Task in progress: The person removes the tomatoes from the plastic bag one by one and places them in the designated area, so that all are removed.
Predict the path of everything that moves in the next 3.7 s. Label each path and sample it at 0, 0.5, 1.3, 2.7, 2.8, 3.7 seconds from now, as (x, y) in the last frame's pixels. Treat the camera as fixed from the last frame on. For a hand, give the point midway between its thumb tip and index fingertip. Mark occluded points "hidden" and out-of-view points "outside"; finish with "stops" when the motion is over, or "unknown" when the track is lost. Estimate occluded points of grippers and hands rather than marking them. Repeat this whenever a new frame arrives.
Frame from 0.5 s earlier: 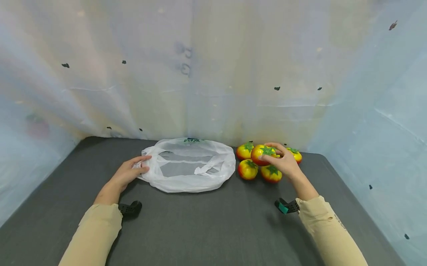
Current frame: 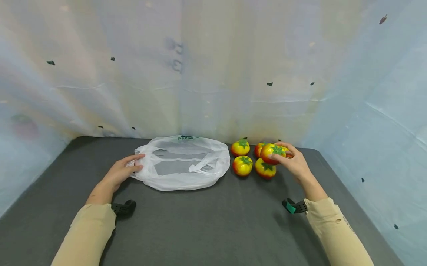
red and yellow tomato: (272, 154) (284, 157) (287, 161) (287, 168) (287, 168) (284, 170)
right hand: (271, 150) (283, 152) (287, 158) (287, 162) (287, 161) (277, 145)

